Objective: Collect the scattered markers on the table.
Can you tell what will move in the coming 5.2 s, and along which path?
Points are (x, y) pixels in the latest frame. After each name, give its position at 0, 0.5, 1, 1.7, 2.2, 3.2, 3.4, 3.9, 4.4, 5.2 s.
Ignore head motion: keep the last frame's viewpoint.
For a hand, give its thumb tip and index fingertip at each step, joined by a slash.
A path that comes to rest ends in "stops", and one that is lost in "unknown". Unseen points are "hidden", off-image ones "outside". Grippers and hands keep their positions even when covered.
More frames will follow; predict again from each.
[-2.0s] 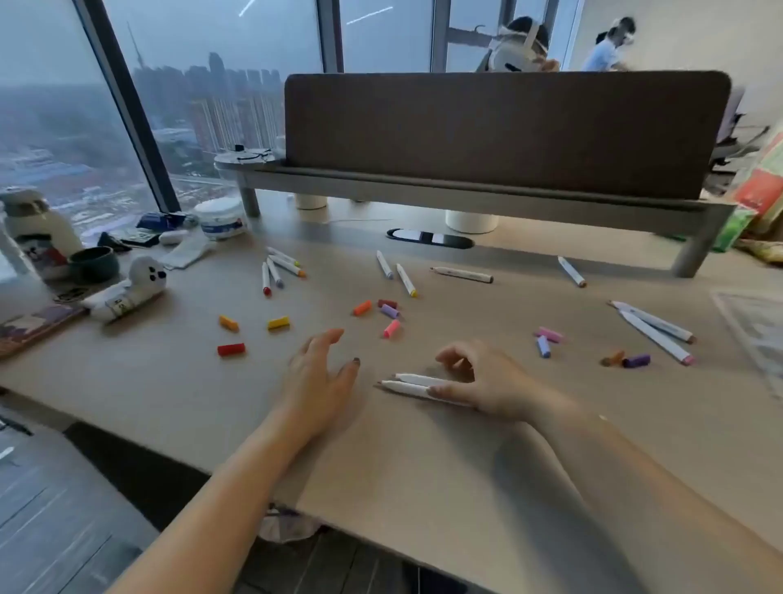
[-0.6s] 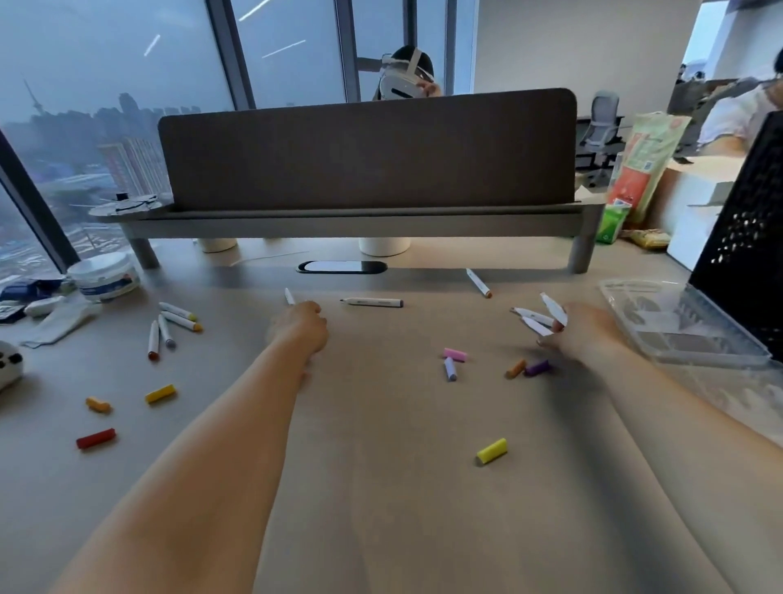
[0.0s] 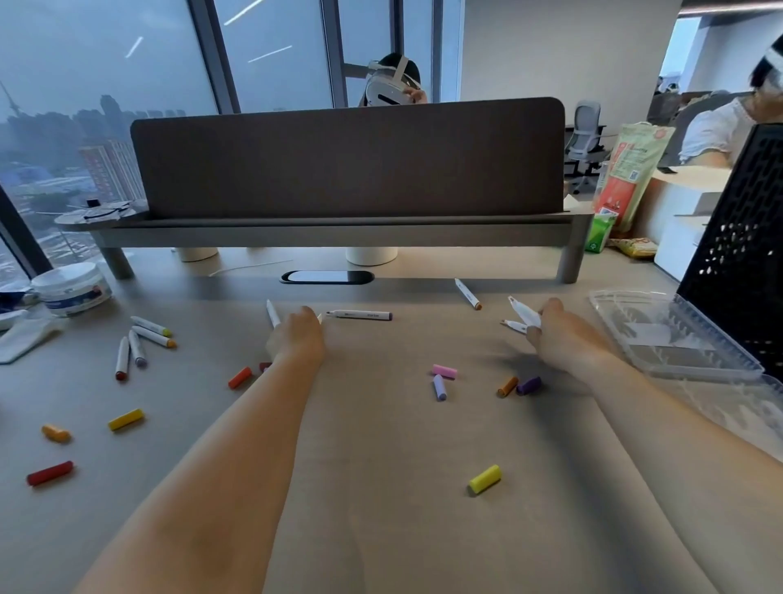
bunch of white markers: (526, 314) (525, 318) (410, 291) (357, 295) (356, 303) (429, 300) (394, 307) (350, 318) (287, 327) (158, 301)
white marker with yellow end: (318, 318) (313, 314) (279, 294) (291, 304) (293, 300) (308, 298) (267, 330) (220, 393) (139, 371) (59, 327)
white marker: (273, 314) (273, 314) (278, 311) (284, 309) (266, 303) (297, 300) (256, 328) (213, 391) (132, 370) hidden
white marker with orange tip: hidden hidden hidden (262, 407) (262, 407) (262, 407) (262, 407) (244, 424) hidden hidden
left hand: (298, 334)/(301, 326) (300, 330)/(293, 327) (284, 312)/(269, 315) (272, 324)/(273, 327) (285, 326)/(287, 327) (297, 318)/(299, 322) (274, 355)/(259, 357) (232, 433)/(217, 419) (137, 386)/(147, 393) (114, 340)/(88, 358)
right hand: (531, 324)/(542, 320) (534, 331)/(539, 326) (418, 300)/(425, 302) (358, 307)/(370, 304) (370, 310)/(371, 307) (447, 309)/(449, 301) (410, 328)/(411, 319) (356, 345)/(354, 323) (286, 347)/(301, 349) (142, 328)/(171, 317)

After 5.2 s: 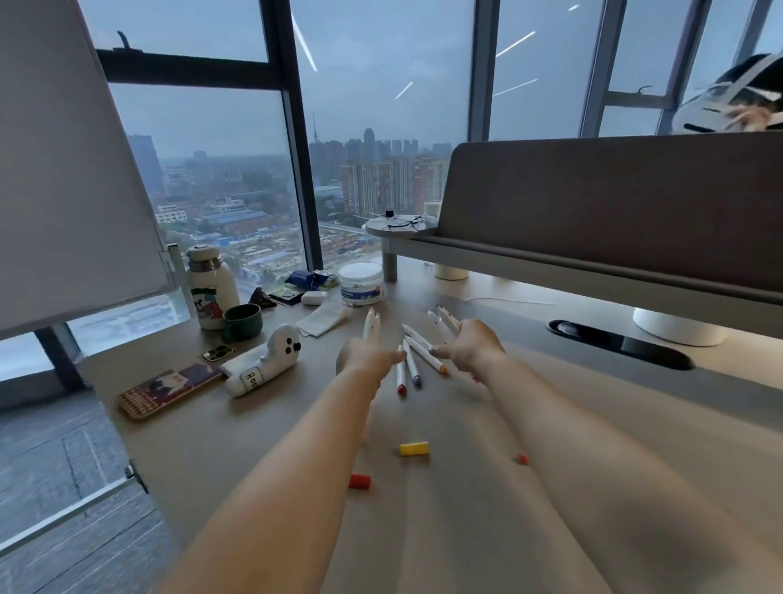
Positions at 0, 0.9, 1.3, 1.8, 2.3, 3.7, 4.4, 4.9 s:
bunch of white markers: (447, 323) (436, 331) (529, 351) outside hidden outside hidden hidden
white marker with yellow end: (371, 326) (397, 334) (454, 343) hidden hidden hidden hidden hidden
white marker with red end: (400, 371) (409, 381) (468, 381) hidden hidden hidden hidden hidden
white marker with amber end: (426, 355) (444, 379) (496, 377) hidden hidden hidden hidden hidden
left hand: (405, 352)/(377, 359) (416, 364)/(395, 364) (480, 360)/(480, 371) (768, 486)/(750, 510) outside outside outside outside
right hand: (428, 347)/(452, 343) (421, 358)/(437, 355) (495, 352)/(491, 361) outside/(731, 518) outside outside outside outside

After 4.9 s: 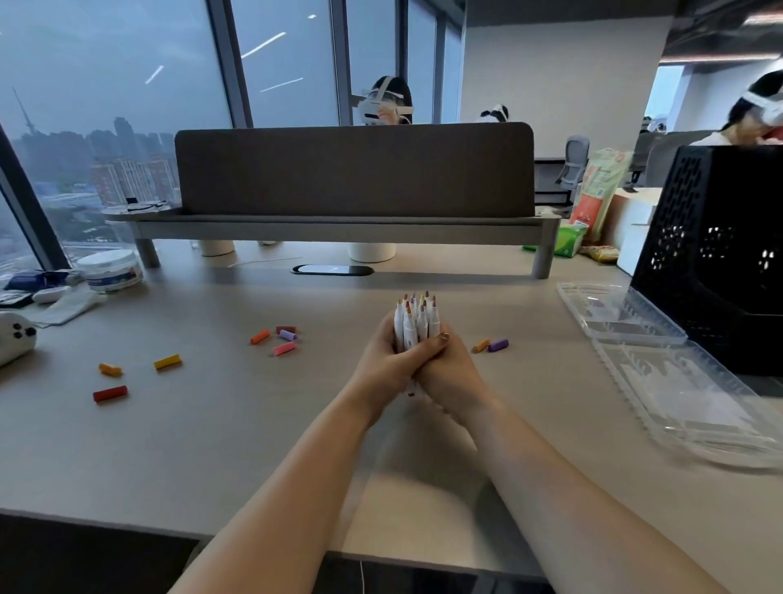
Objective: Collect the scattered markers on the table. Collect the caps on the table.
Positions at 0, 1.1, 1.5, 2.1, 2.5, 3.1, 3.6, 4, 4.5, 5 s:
bunch of white markers: (416, 326) (522, 348) (524, 352) (513, 350) (560, 375) stops
lime yellow cap: hidden hidden hidden (464, 401) (464, 401) (399, 379) hidden hidden hidden hidden
dark purple cap: (498, 345) (498, 345) (498, 345) (498, 345) (498, 345) (478, 340) (463, 335) (452, 332) hidden hidden
light brown cap: (480, 345) (480, 345) (480, 345) (480, 345) (480, 345) (445, 350) hidden hidden hidden hidden
lavender cap: (425, 344) (425, 344) (425, 344) (425, 344) (425, 344) (425, 344) (425, 344) (425, 344) (399, 336) hidden
left hand: (445, 337)/(432, 312) (487, 369)/(478, 345) (483, 366)/(473, 349) (476, 358)/(466, 342) (469, 389)/(455, 378) (411, 374)/(396, 369) (370, 348)/(374, 343) (439, 346)/(418, 323) (419, 323)/(398, 330) (268, 347)/(278, 337)
right hand: (400, 344)/(390, 328) (528, 369)/(557, 350) (530, 370)/(571, 347) (512, 354)/(561, 338) (504, 347)/(489, 339) (455, 351)/(452, 351) (450, 341)/(448, 332) (457, 311)/(448, 315) (446, 301)/(441, 314) (372, 319)/(378, 329)

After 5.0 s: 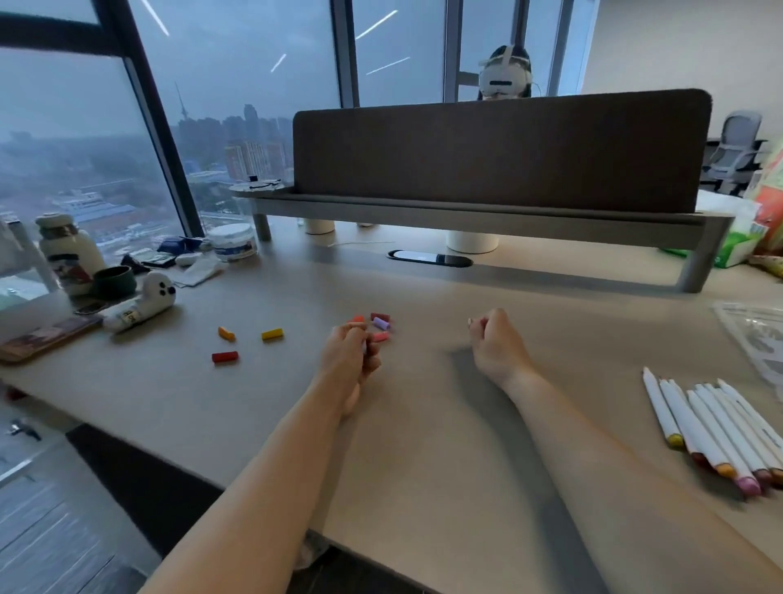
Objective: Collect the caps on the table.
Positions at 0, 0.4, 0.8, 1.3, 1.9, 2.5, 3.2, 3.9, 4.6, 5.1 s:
yellow cap: (272, 333) (272, 333) (272, 333) (272, 333) (272, 333) (272, 333) (271, 333) (441, 329) (644, 325) (658, 341)
lavender cap: (380, 323) (380, 323) (380, 323) (380, 324) (372, 309) (384, 301) hidden hidden hidden hidden
left hand: (364, 335)/(374, 327) (238, 354)/(229, 335) (232, 347)/(222, 354) (225, 323)/(214, 337) (237, 325)/(217, 326) (236, 330)/(219, 327) (277, 325)/(269, 315) (332, 310)/(321, 321) (661, 331)/(640, 322) (655, 346)/(650, 327)
right hand: (472, 319)/(479, 331) (362, 336)/(372, 326) (361, 318)/(377, 324) (384, 306)/(396, 314) (368, 304)/(385, 311) (387, 304)/(383, 299) (345, 311)/(347, 306) (372, 309)/(386, 311) (667, 329)/(680, 334) (656, 342)/(657, 331)

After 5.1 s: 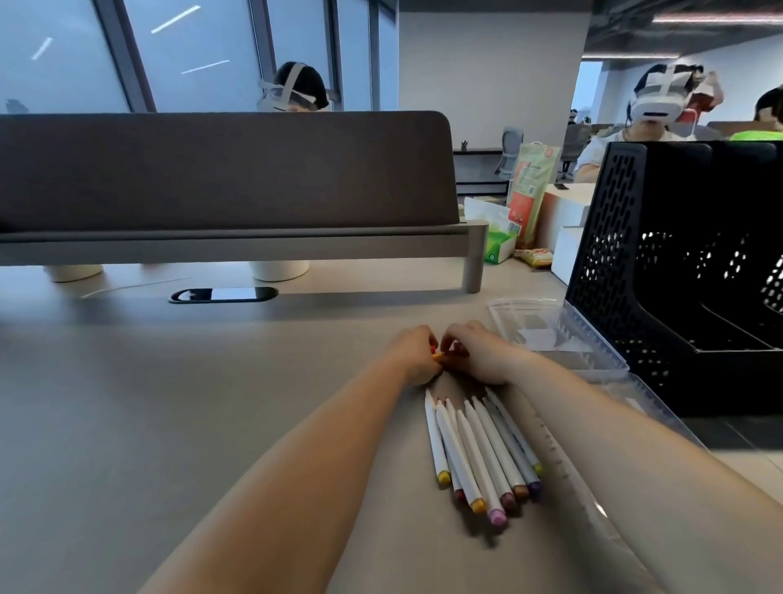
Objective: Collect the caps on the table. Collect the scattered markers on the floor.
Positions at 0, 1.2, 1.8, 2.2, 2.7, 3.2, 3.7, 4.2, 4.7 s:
left hand: (439, 361)/(435, 340) (382, 282)/(389, 298) unknown
right hand: (438, 357)/(440, 343) (466, 264)/(453, 295) outside unknown

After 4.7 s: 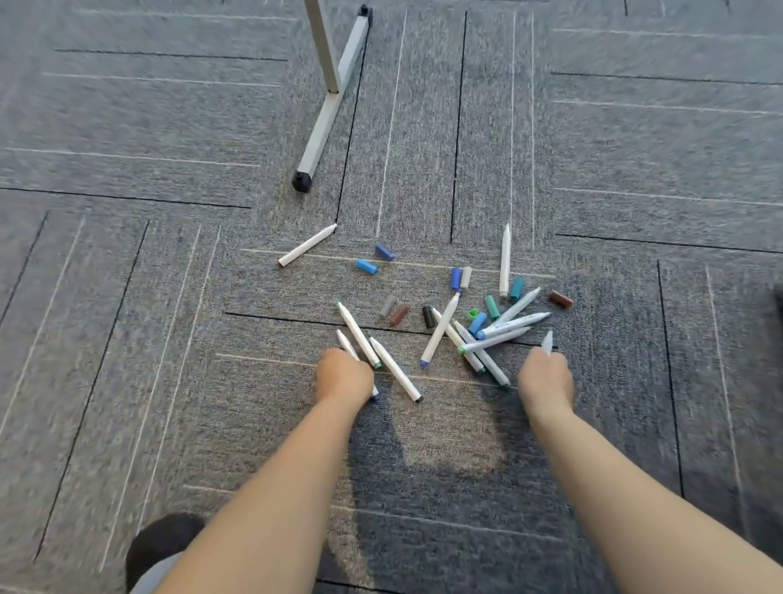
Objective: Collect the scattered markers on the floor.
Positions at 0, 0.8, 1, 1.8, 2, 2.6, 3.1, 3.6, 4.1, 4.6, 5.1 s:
white marker with light blue end: (547, 343) (548, 334) (541, 333) (499, 331) (489, 336) (487, 345) (465, 332) (484, 303) (512, 288) (555, 314) (543, 317)
white marker with navy end: (355, 359) (348, 328) (348, 328) (359, 349) (363, 355) (346, 340) (310, 321) (271, 243) (308, 253) (352, 283) (404, 295)
white marker with green tip: (358, 334) (358, 330) (356, 322) (373, 345) (376, 351) (354, 332) (320, 312) (276, 234) (316, 243) (360, 271) (410, 280)
white marker with black end: (396, 370) (396, 370) (396, 370) (396, 370) (389, 382) (371, 384) hidden hidden hidden hidden hidden
white marker with brown end: (307, 245) (307, 245) (307, 245) (307, 245) (307, 245) (307, 245) (307, 245) (307, 245) (322, 249) (370, 279) (420, 294)
white marker with gray end: (482, 355) (482, 355) (482, 355) (482, 355) (466, 339) hidden hidden hidden hidden hidden hidden
white marker with dark green end: (458, 340) (458, 340) (458, 340) (458, 340) (458, 340) (458, 340) (457, 316) hidden hidden hidden hidden
white marker with blue end: (440, 329) (440, 329) (440, 329) (440, 329) (440, 329) (440, 329) (440, 329) (440, 329) (440, 329) (440, 329) (423, 323)
left hand: (355, 363)/(344, 366) (372, 335)/(354, 345) (366, 337)/(356, 349) (396, 354)/(373, 367) (396, 365)/(372, 374) (365, 350)/(362, 352) (331, 322)/(320, 336) (294, 253)/(277, 255) (319, 267)/(302, 268) (382, 299)/(367, 299) (434, 308)/(409, 310)
right hand: (540, 354)/(532, 364) (507, 334)/(514, 350) (493, 334)/(499, 343) (483, 341)/(488, 346) (481, 347)/(487, 354) (473, 339)/(487, 359) (456, 356)/(472, 360) (463, 309)/(466, 328) (490, 281)/(494, 301) (520, 314)/(533, 328) (518, 331)/(535, 340)

